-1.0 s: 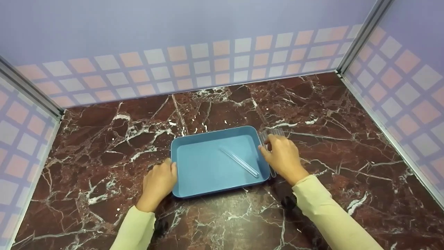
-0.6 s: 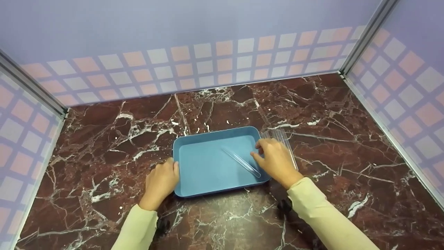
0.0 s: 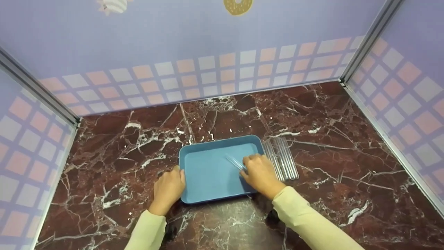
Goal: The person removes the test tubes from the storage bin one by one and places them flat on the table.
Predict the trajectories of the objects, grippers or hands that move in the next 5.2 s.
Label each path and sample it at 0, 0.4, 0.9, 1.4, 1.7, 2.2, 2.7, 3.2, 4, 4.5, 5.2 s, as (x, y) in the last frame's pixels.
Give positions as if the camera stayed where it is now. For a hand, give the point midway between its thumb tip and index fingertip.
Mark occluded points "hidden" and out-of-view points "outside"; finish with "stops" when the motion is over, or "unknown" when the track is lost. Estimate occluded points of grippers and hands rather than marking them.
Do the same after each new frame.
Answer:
clear glass test tube: (242, 168) (240, 170) (240, 160) (245, 156) (249, 157) (257, 154) (264, 152) (277, 150) (295, 154) (306, 159) (303, 158)
right hand: (241, 166) (239, 170) (239, 161) (243, 157) (246, 156) (255, 155) (262, 153) (274, 152) (292, 155) (305, 160) (300, 157)

